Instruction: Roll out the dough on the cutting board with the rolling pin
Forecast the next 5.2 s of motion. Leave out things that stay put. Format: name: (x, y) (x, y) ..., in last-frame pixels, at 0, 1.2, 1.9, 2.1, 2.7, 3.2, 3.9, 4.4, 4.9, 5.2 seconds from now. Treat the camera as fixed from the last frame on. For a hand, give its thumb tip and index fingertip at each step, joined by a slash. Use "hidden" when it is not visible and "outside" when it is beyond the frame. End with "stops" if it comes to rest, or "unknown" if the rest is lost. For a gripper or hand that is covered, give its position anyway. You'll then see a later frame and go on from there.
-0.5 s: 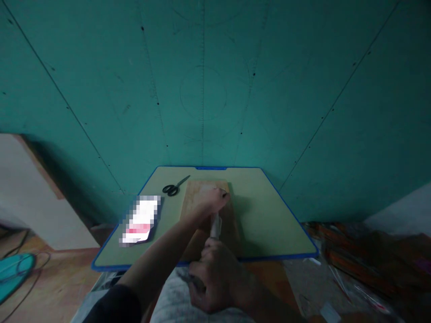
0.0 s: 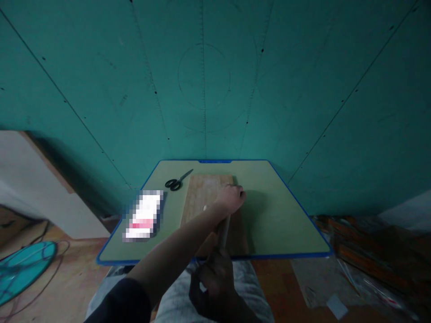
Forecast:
wooden rolling pin: (223, 233) (208, 230) (201, 229) (198, 227) (190, 220) (184, 221) (211, 211) (215, 222) (214, 223) (218, 220)
piece of white dough: (217, 226) (217, 226) (217, 226) (217, 226) (217, 226) (209, 218) stops
left hand: (242, 192)/(241, 197) (234, 193)/(227, 192) (220, 189)/(222, 191) (216, 189)/(218, 190) (204, 190)/(204, 189) (194, 215)/(181, 217) (200, 220)/(192, 215) (204, 230)/(198, 222) (195, 225)/(201, 219) (188, 212)/(187, 215)
right hand: (196, 272)/(198, 287) (175, 281)/(178, 274) (152, 293)/(168, 281) (153, 287)/(163, 281) (158, 260)/(168, 263) (222, 230)/(215, 219) (229, 203)/(227, 204) (229, 211)/(233, 223) (226, 215)/(231, 229) (230, 213)/(232, 224)

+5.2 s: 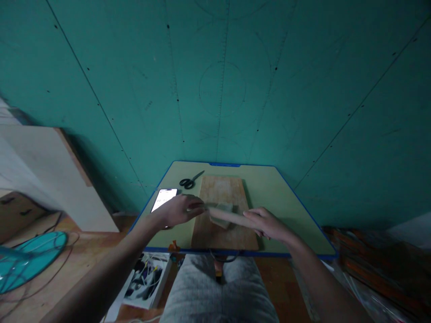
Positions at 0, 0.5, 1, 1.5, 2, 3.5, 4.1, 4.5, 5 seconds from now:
wooden rolling pin: (230, 217) (226, 225) (225, 227) (224, 225) (226, 221) (225, 209) (225, 202) stops
left hand: (203, 207)/(201, 211) (209, 209)/(203, 215) (205, 214)/(202, 217) (207, 215)/(204, 217) (210, 209)/(205, 214) (215, 198)/(212, 200) (217, 186)/(210, 190) (216, 180)/(210, 186) (215, 185)/(210, 184)
right hand: (242, 212)/(243, 223) (245, 219)/(245, 227) (242, 219)/(244, 229) (240, 212)/(243, 225) (241, 215)/(246, 219) (232, 200)/(236, 203) (233, 187)/(235, 193) (234, 183)/(235, 189) (235, 188)/(236, 191)

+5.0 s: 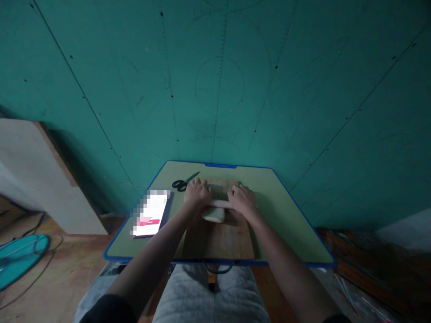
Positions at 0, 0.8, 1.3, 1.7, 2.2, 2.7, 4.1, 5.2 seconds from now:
wooden rolling pin: (220, 204) (219, 215) (214, 230) (214, 226) (217, 227) (217, 229) (219, 215) (218, 218)
left hand: (210, 187)/(205, 186) (207, 209)/(210, 199) (200, 234)/(202, 214) (199, 233)/(203, 222) (202, 236)/(206, 231) (208, 213)/(204, 203) (220, 192)/(218, 190) (212, 231)/(208, 216)
right hand: (231, 191)/(232, 194) (229, 215)/(231, 212) (225, 250)/(227, 225) (229, 237)/(227, 216) (231, 231)/(225, 217) (225, 227)/(225, 220) (228, 214)/(229, 215) (229, 226)/(232, 221)

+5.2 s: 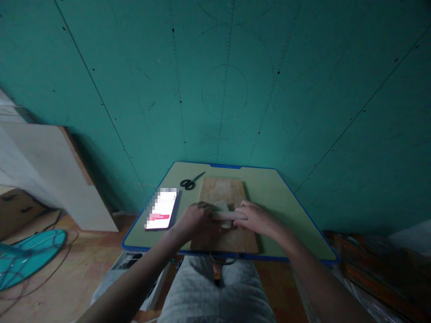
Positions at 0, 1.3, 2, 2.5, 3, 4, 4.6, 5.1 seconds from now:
wooden rolling pin: (223, 215) (225, 213) (225, 204) (225, 207) (224, 215) (225, 226) (225, 209) (225, 204)
left hand: (217, 226)/(213, 213) (213, 198)/(207, 199) (210, 184)/(207, 187) (210, 189)/(207, 192) unknown
right hand: (234, 222)/(237, 218) (239, 200)/(241, 204) (239, 186)/(241, 188) (237, 190)/(238, 194) (239, 207)/(239, 212) (240, 219)/(241, 223) (238, 196)/(239, 196) (239, 187)/(238, 189)

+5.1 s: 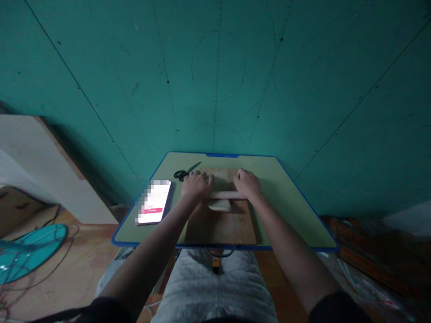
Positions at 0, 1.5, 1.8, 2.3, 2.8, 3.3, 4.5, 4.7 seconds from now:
wooden rolling pin: (223, 195) (222, 216) (221, 217) (225, 210) (223, 205) (224, 198) (222, 205) (223, 210)
left hand: (212, 177)/(205, 180) (209, 211)/(205, 214) (210, 218)/(204, 221) (208, 196)/(204, 204) (209, 188)/(203, 193) (206, 177)/(203, 181) unknown
right hand: (237, 177)/(236, 178) (238, 213)/(239, 218) (238, 213)/(239, 218) (246, 203)/(245, 210) (241, 196)/(242, 196) (240, 184)/(240, 186) (241, 200)/(241, 195) (241, 206)/(240, 198)

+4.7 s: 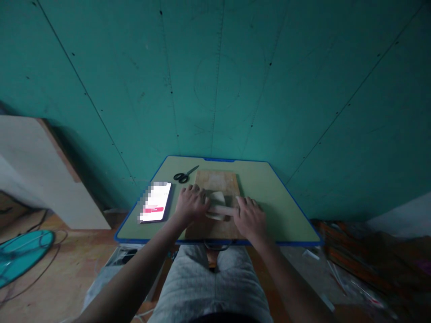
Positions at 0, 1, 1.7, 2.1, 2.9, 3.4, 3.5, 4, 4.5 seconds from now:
wooden rolling pin: (220, 210) (219, 205) (220, 199) (219, 195) (219, 198) (219, 207) (219, 208) (217, 218) (219, 221)
right hand: (237, 206)/(236, 199) (234, 197)/(232, 193) (233, 187)/(232, 188) (234, 179)/(232, 181) (233, 183)/(233, 183) (232, 200)/(231, 198) (232, 202)/(230, 197) (231, 224)/(230, 205) (230, 228)/(230, 210)

